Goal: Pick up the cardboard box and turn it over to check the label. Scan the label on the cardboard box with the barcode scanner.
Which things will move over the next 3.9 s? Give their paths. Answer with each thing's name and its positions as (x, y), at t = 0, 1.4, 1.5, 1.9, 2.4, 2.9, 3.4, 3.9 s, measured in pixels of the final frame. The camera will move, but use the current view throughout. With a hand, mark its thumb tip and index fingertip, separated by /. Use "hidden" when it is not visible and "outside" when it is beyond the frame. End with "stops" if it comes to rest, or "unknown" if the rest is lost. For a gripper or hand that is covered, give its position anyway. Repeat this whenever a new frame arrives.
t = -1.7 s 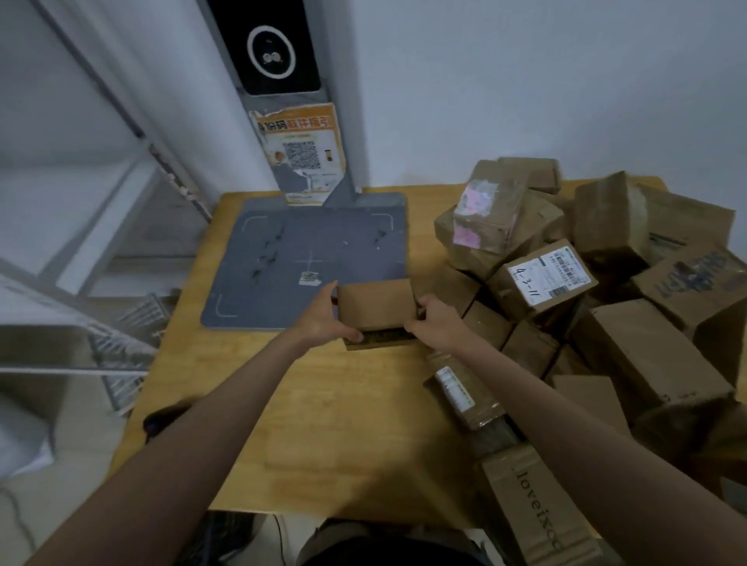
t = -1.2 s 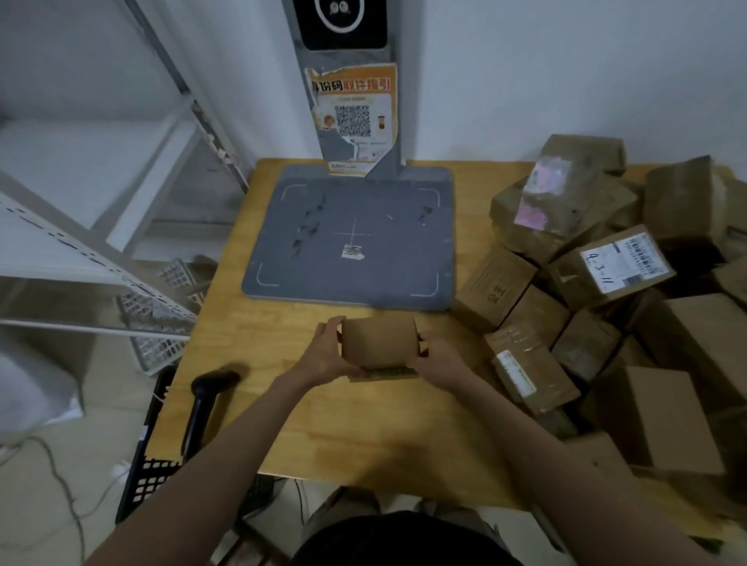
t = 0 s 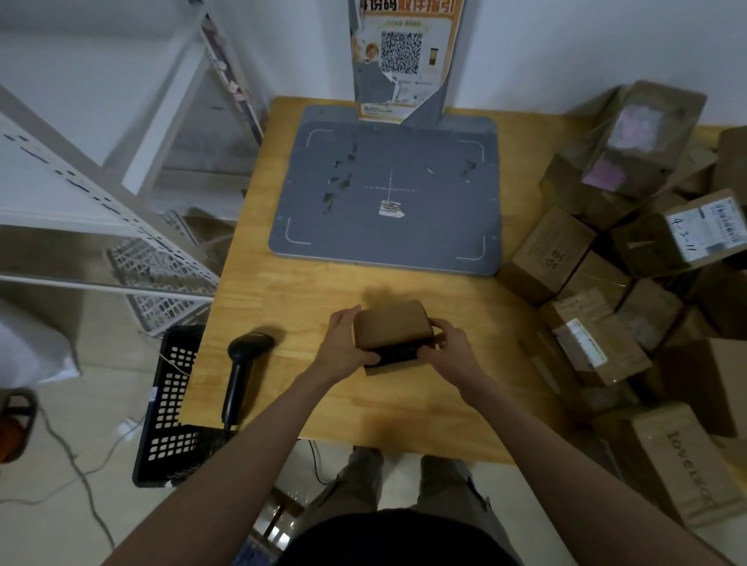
small cardboard box with blue-marked white label: (393, 334) (340, 354) (336, 344) (332, 331) (321, 331) (321, 331) (342, 328) (355, 325)
black barcode scanner: (242, 368) (242, 368) (242, 368) (244, 358) (262, 364) (356, 351) (423, 362) (413, 359)
left hand: (380, 358)/(358, 306) (343, 332)/(329, 307) (317, 333)/(301, 315) (241, 388)/(221, 374) (270, 396)/(257, 382) (357, 388)/(344, 367) (368, 360)/(323, 332) (381, 360)/(334, 330)
right hand: (420, 346)/(427, 319) (352, 362)/(368, 350) (350, 352)/(366, 347) (350, 360)/(359, 350) (354, 389)/(356, 394) (340, 351)/(342, 339) (403, 350)/(402, 340) (392, 348)/(385, 346)

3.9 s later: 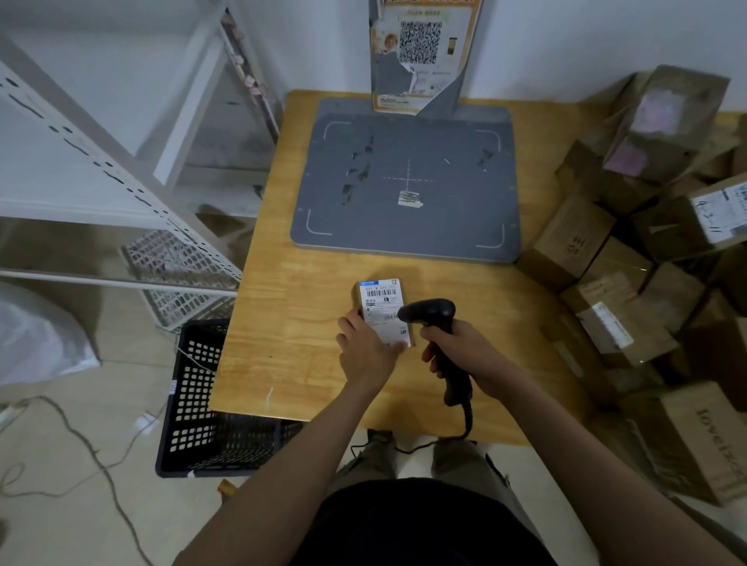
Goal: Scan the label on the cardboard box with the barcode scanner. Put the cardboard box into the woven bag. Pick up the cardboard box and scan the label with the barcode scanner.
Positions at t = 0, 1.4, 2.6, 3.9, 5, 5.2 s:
small cardboard box with blue-marked white label: (384, 310) (394, 320) outside outside hidden hidden
black barcode scanner: (444, 342) (438, 343) outside outside outside outside
left hand: (408, 345)/(361, 317) (400, 342)/(375, 320) outside/(568, 549) outside (720, 448)/(673, 386) (715, 451)/(667, 387)
right hand: (423, 331)/(416, 329) (421, 349)/(420, 333) outside outside outside outside

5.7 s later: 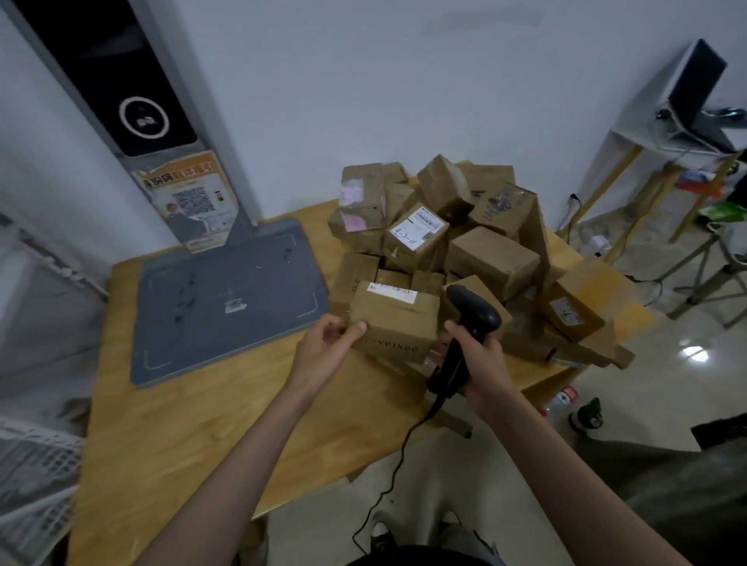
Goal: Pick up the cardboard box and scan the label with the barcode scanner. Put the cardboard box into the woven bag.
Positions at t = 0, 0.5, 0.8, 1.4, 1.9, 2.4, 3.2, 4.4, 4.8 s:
black barcode scanner: (465, 335) (451, 313) (457, 313) (432, 313) (414, 324) (410, 326) (551, 358) outside outside
cardboard box printed loveixcc: (393, 321) (384, 316) (388, 319) (341, 284) (336, 278) (329, 280) (470, 325) outside hidden
left hand: (363, 323)/(357, 331) (362, 317)/(340, 293) (370, 327)/(339, 283) (347, 316)/(294, 272) (347, 313)/(284, 269) (337, 317)/(278, 270) (447, 345)/(422, 302) outside (651, 485)/(634, 439)
right hand: (447, 326)/(452, 320) (431, 305)/(431, 299) (437, 314)/(433, 305) (412, 319)/(408, 317) (392, 332)/(395, 329) (391, 331)/(392, 334) (528, 337)/(536, 331) outside outside

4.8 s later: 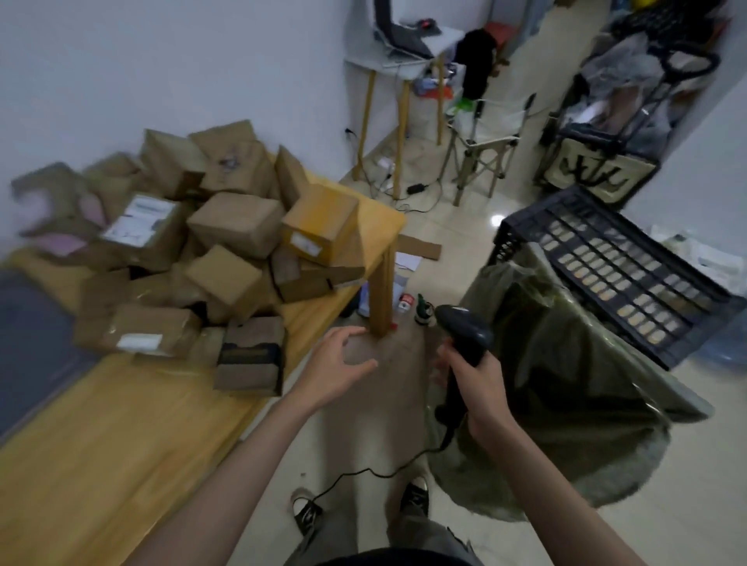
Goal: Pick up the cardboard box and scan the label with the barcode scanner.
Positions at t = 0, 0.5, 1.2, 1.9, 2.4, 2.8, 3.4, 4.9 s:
black barcode scanner: (462, 354) (287, 355) (283, 382) (193, 346) (165, 301) (119, 272) (154, 263) (269, 325)
cardboard box with black tape: (251, 355) (245, 358) (242, 382) (134, 328) (82, 299) (35, 268) (11, 240) (141, 304)
left hand: (376, 358)/(363, 328) (226, 380)/(210, 363) (231, 412)/(217, 393) (157, 366)/(95, 341) (59, 343)/(54, 326) (89, 302)/(24, 292) (25, 264)/outside (177, 331)/(163, 311)
right hand: (443, 347)/(444, 342) (267, 354)/(269, 348) (263, 379)/(265, 375) (177, 349)/(162, 328) (130, 307)/(138, 303) (86, 293)/(84, 269) (134, 278)/(137, 288) (246, 327)/(249, 302)

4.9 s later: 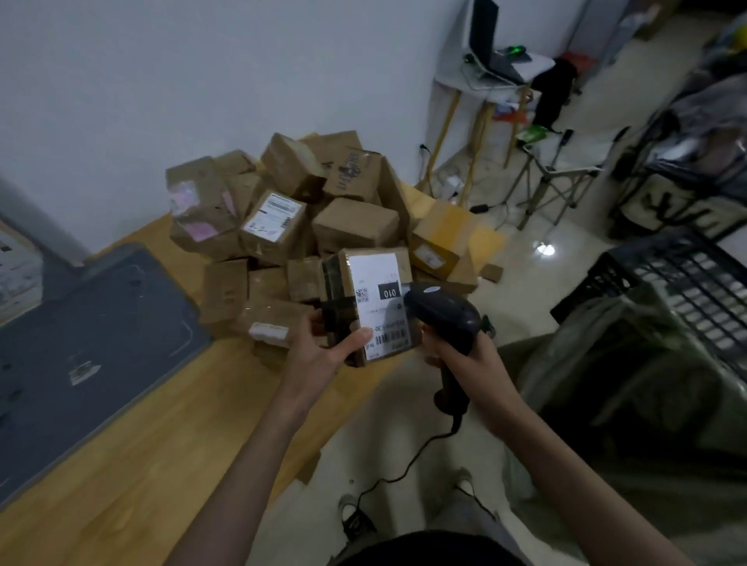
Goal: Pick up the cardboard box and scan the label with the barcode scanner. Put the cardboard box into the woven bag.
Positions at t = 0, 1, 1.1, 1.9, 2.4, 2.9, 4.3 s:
black barcode scanner: (449, 336) (729, 476) (735, 468) (455, 330) (394, 297) (391, 286) (365, 257)
cardboard box with black tape: (371, 303) (738, 422) (738, 422) hidden hidden hidden hidden
plain cardboard box with large white label: (352, 280) (352, 280) (352, 280) (352, 280) (352, 280) (348, 280) (311, 283)
left hand: (368, 330)/(335, 308) (666, 433)/(607, 382) (658, 430)/(603, 381) (384, 354)/(372, 340) (330, 295)/(319, 282) (337, 269)/(313, 255) (305, 301)/(260, 261)
right hand: (427, 334)/(429, 310) (708, 454)/(706, 454) (711, 444)/(710, 445) (434, 326)/(435, 316) (378, 293)/(381, 285) (372, 284)/(379, 276) (344, 262)/(345, 252)

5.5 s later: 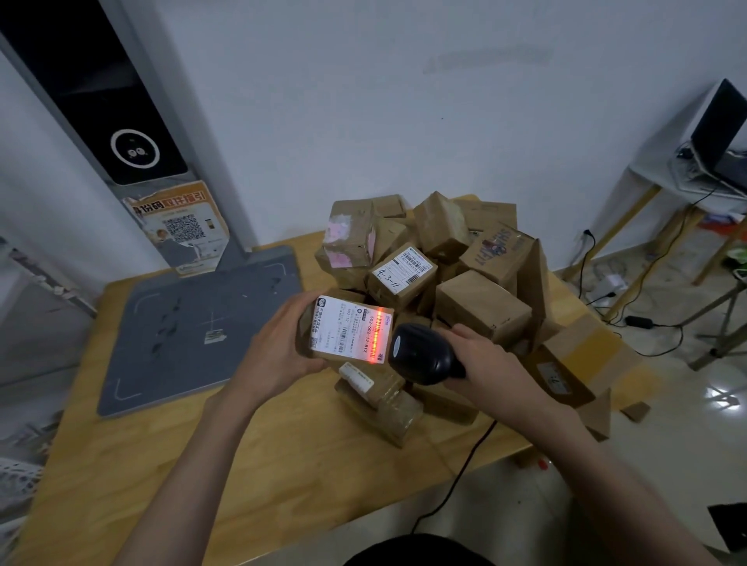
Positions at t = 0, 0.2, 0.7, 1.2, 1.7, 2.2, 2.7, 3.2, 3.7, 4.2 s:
black barcode scanner: (425, 356) (421, 359) (419, 360) (433, 394) (532, 498) outside outside outside (614, 539) (459, 435)
plain cardboard box with large white label: (347, 330) (341, 331) (351, 341) (370, 367) (456, 423) outside outside hidden hidden hidden
left hand: (331, 364)/(325, 290) (323, 364)/(318, 291) (329, 379)/(318, 302) (339, 406)/(329, 321) (425, 452)/(421, 395) outside outside outside (493, 488)/(482, 454) (377, 417)/(375, 398)
right hand: (431, 372)/(423, 332) (428, 373)/(419, 332) (412, 383)/(412, 352) (407, 396)/(416, 369) (504, 483)/(518, 467) outside outside outside (587, 535)/(594, 507) (437, 440)/(438, 430)

